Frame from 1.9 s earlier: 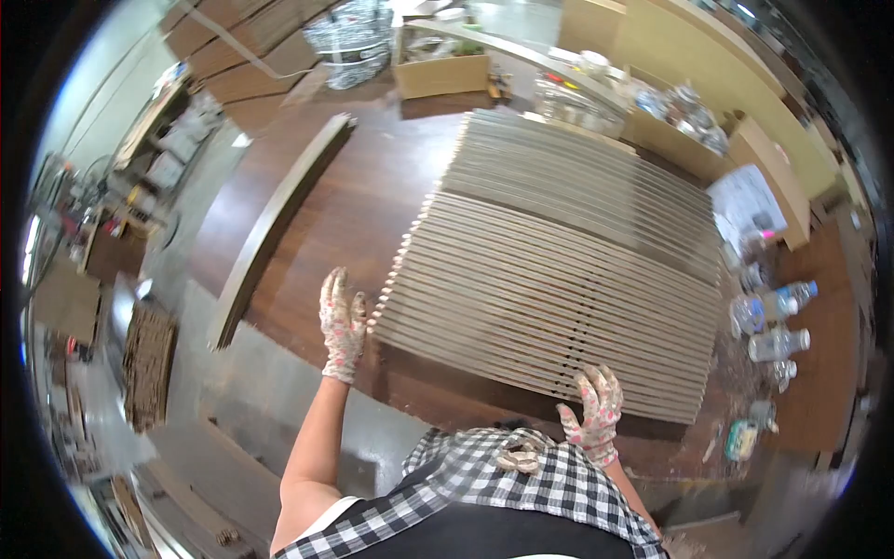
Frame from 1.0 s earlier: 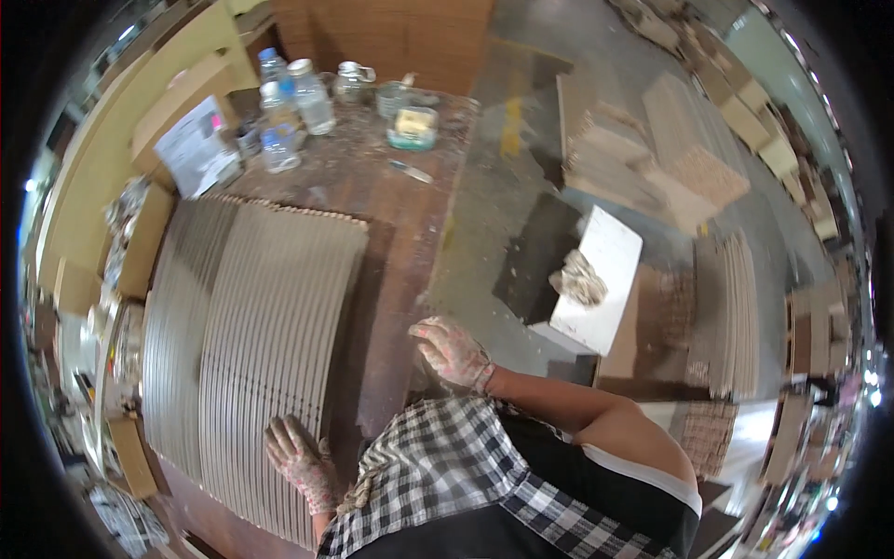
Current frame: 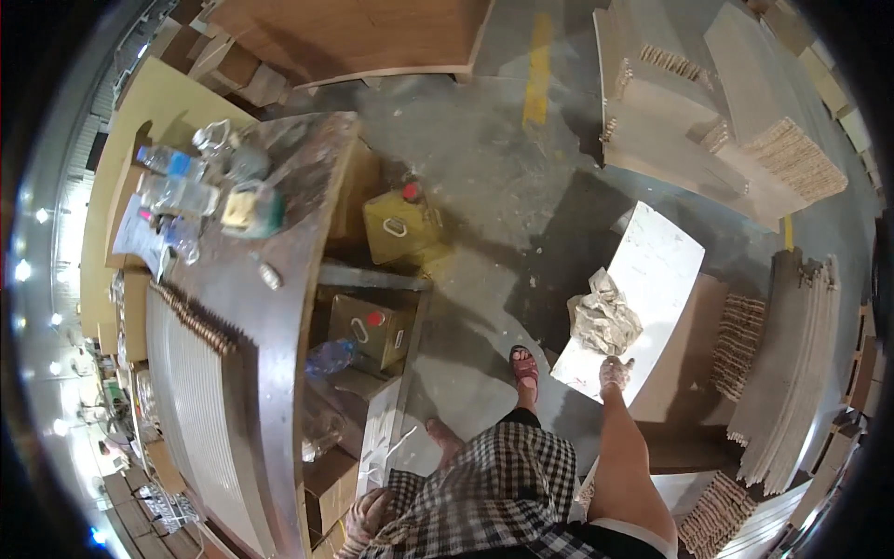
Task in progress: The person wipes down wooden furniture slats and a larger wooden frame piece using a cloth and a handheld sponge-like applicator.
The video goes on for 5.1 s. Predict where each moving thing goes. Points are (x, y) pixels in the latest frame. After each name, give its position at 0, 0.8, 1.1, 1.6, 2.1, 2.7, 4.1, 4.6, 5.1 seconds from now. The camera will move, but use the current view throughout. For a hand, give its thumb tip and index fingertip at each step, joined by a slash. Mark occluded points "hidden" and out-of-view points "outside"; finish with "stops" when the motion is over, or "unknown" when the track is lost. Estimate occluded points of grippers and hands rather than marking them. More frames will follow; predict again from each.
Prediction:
off-white cloth rag: (603, 316) (414, 463) (352, 452) (264, 418) (359, 211) (372, 227) (263, 423) (238, 372) (214, 389)
large row of wooden slats: (203, 412) (203, 412) (203, 412) (203, 412) (203, 412) (227, 416) (240, 388) stops
left hand: (392, 509)/(387, 488) (395, 495)/(383, 471) (300, 541)/(297, 521) (267, 508)/(234, 507) (264, 549)/(260, 549) (267, 532)/(269, 532) (250, 498)/(229, 495) (216, 471)/(200, 467) (215, 467)/(200, 464)
right hand: (606, 370)/(610, 365) (414, 469)/(399, 452) (327, 504)/(309, 478) (233, 487)/(211, 475) (246, 272)/(243, 251) (239, 273)/(238, 257) (238, 487)/(225, 479) (207, 437)/(192, 431) (193, 442)/(181, 438)

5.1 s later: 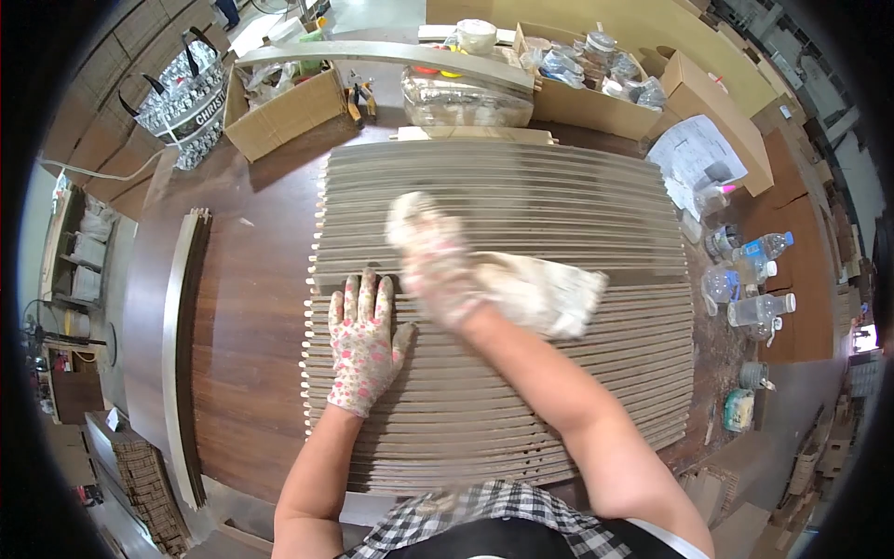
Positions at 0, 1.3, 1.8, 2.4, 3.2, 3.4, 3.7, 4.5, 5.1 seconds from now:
off-white cloth rag: (524, 286) (580, 192) (552, 190) (585, 199) (672, 385) (674, 387) (663, 378) (620, 386) (651, 378)
large row of wooden slats: (496, 293) (488, 293) (498, 298) (487, 298) (507, 306) stops
left hand: (401, 327)/(381, 282) (342, 268)/(312, 231) (347, 259)/(317, 224) (342, 252)/(333, 220) (310, 420)/(299, 392) (311, 419)/(295, 393) (389, 414)/(375, 390) (493, 322)/(483, 284) (491, 314)/(482, 278)
right hand: (418, 255)/(410, 218) (562, 161)/(551, 149) (468, 166)/(460, 150) (551, 166)/(552, 156) (679, 382)/(693, 366) (684, 384)/(696, 369) (676, 360)/(680, 339) (579, 330)/(581, 307) (654, 304)/(661, 300)

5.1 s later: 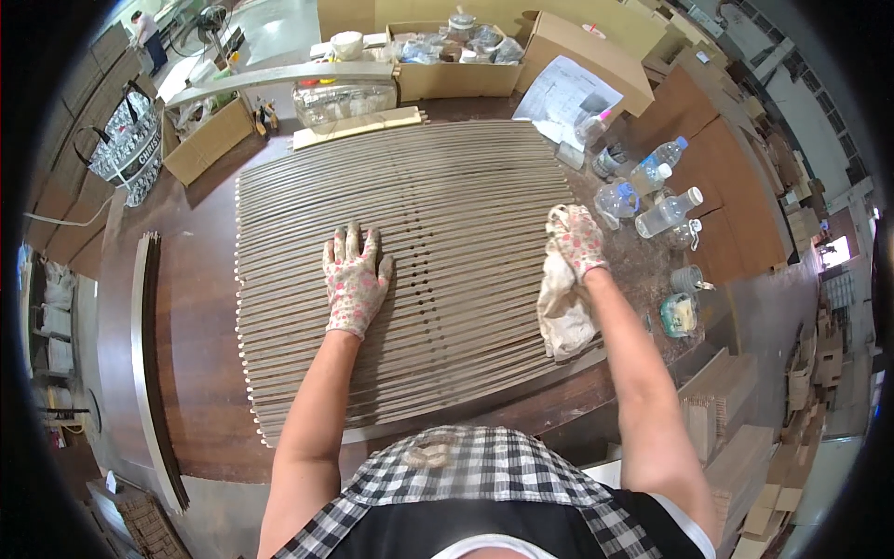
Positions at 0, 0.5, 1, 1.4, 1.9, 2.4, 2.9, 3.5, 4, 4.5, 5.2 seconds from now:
off-white cloth rag: (563, 296) (536, 304) (598, 285) (667, 232) (679, 244) (617, 267) (676, 263) (542, 275) (539, 278) (539, 283) (528, 292)
clear plastic bottle with white cap: (668, 212) (668, 212) (668, 212) (650, 215) (669, 217) (678, 237) (661, 243) (667, 236) stops
left hand: (384, 259)/(371, 229) (390, 258)/(375, 228) (372, 261)/(359, 231) (367, 266)/(358, 234) (376, 262)/(365, 232) (371, 263)/(362, 232) (379, 260)/(369, 228) (386, 262)/(373, 230) stops
right hand: (544, 226)/(551, 222) (490, 251)/(489, 238) (638, 208)/(642, 209) (686, 183)/(692, 185) (720, 210)/(724, 208) (669, 276)/(656, 257) (695, 222)/(708, 215) (470, 259)/(466, 241) (487, 240)/(494, 237) (467, 256)/(464, 245) (445, 264)/(441, 250)

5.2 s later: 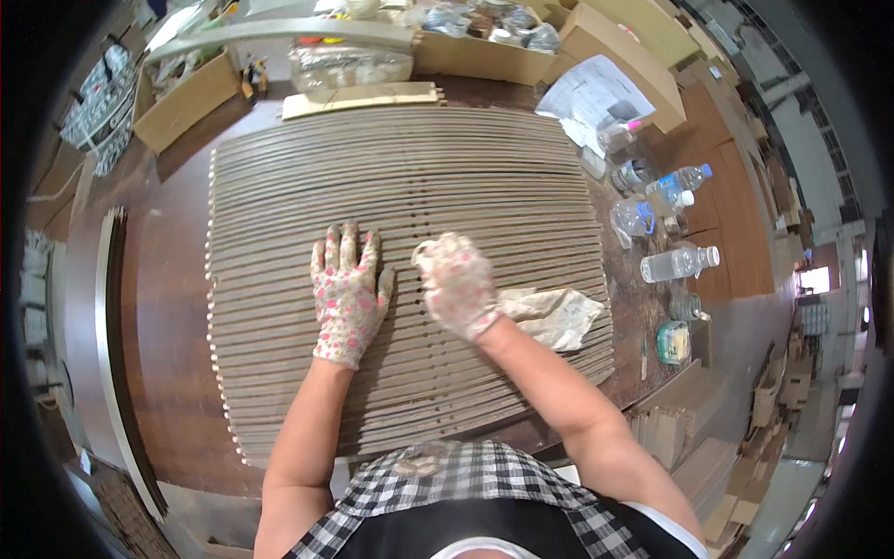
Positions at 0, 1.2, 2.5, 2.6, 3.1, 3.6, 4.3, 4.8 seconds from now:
off-white cloth rag: (538, 314) (505, 330) (604, 375) (608, 368) (599, 376) (631, 387) (637, 365) (636, 340)
bundle of wooden slats: hidden hidden hidden (420, 354) (419, 376) (435, 429) (435, 446) (435, 446)
left hand: (383, 270)/(370, 233) (366, 426)/(338, 375) (195, 399)/(195, 372) (183, 398)/(193, 367) (217, 403)/(212, 378) (240, 442)/(244, 423) (239, 431)/(245, 444) (243, 408)/(249, 413)
right hand: (448, 273)/(445, 257) (413, 358)/(409, 338) (635, 351)/(637, 341) (628, 331)/(630, 317) (617, 319)/(605, 302) (622, 336)/(611, 331) (623, 326)/(621, 323) (616, 296)/(608, 296)

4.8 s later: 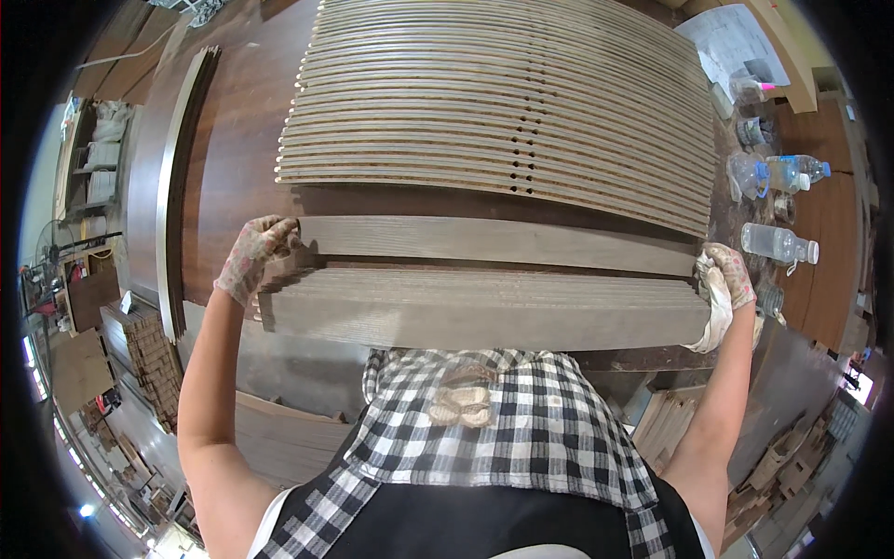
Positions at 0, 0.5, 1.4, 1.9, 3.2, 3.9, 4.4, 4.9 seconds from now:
off-white cloth rag: (714, 307) (722, 299) (683, 352) (678, 340) (717, 275) (714, 274) (722, 279) (770, 341)
bundle of wooden slats: (478, 310) (478, 310) (505, 284) (507, 255) (496, 280) stops
single wooden slat: (496, 240) (497, 231) (508, 298) (508, 263) hidden hidden hidden hidden
bundle of wooden slats: hidden hidden hidden (506, 160) (497, 214) (496, 205) (507, 189) (498, 286)
left hand: (294, 223)/(299, 232) (280, 206)/(288, 213) (263, 253)/(291, 245) (252, 217)/(274, 212) (285, 218)/(270, 176) (291, 208)/(287, 170) (277, 206)/(268, 156) (193, 251)/(212, 213)
right hand: (711, 250)/(702, 248) (733, 239)/(723, 235) (713, 309)/(706, 302) (708, 292)/(699, 284) (701, 264)/(712, 226) (698, 267)/(714, 218) (705, 258)/(709, 215) (783, 334)/(761, 285)

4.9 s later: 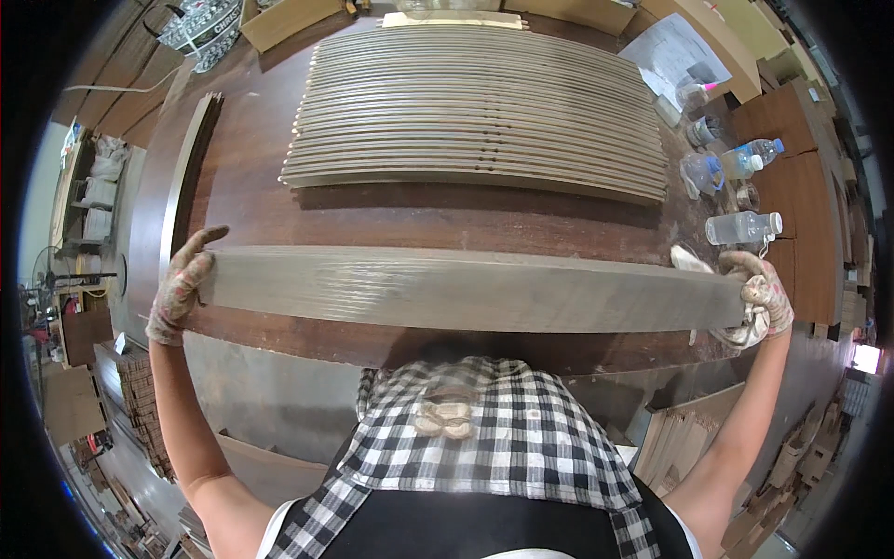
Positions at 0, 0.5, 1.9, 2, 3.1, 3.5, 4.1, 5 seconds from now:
off-white cloth rag: (740, 307) (754, 326) (512, 301) (622, 310) (674, 320) (693, 323) (665, 317) (732, 357)
bundle of wooden slats: (472, 289) (472, 247) stops
left hand: (207, 259)/(222, 233) (236, 276)/(214, 224) (364, 302)/(361, 284) (361, 299)/(361, 285) (674, 297)/(679, 228) (676, 363)/(714, 326) (623, 346)/(655, 348) (651, 356)/(676, 355)
right hand: (749, 293)/(724, 260) (815, 267)/(804, 256) (499, 281)/(511, 241) (651, 279)/(663, 254) (659, 377)/(682, 350) (642, 329)/(672, 290) (685, 322)/(688, 286) (737, 341)/(743, 340)

